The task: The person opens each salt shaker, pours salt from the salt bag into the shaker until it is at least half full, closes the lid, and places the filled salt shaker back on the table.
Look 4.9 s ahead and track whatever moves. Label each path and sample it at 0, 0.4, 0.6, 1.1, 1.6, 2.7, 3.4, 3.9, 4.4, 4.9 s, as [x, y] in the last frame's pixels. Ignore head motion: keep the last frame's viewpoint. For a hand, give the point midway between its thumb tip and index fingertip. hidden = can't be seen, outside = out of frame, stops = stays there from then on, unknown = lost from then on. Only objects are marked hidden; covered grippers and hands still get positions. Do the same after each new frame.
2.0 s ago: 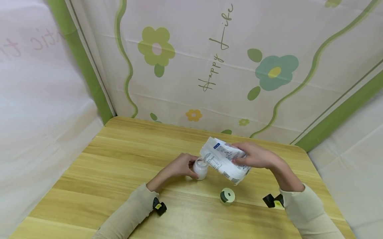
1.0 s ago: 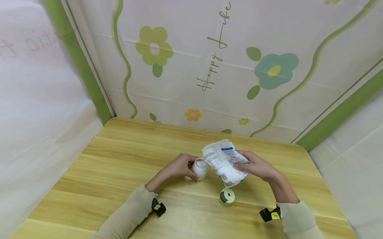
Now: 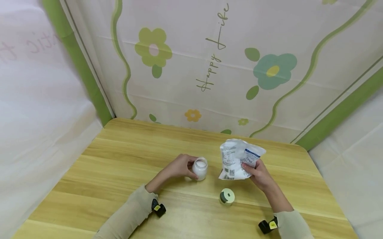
white plastic salt bag: [239, 159] [255, 162] [260, 163] [256, 164] [264, 170] [267, 172] [268, 174] [269, 173] stops
right hand: [243, 162] [259, 166] [263, 166] [261, 167] [264, 170] [266, 176] [264, 181] [265, 179] [270, 178] [285, 195]

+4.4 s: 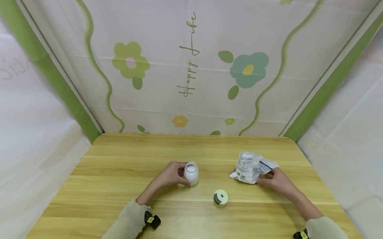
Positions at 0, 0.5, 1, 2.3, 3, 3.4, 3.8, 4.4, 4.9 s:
pale green shaker lid: [221, 198] [221, 198] [221, 198] [220, 198] [214, 175] [209, 168] [204, 163] [197, 162] [195, 163]
right hand: [260, 174] [274, 189] [243, 194] [217, 203] [211, 179] [206, 171] [201, 166] [194, 164] [192, 165]

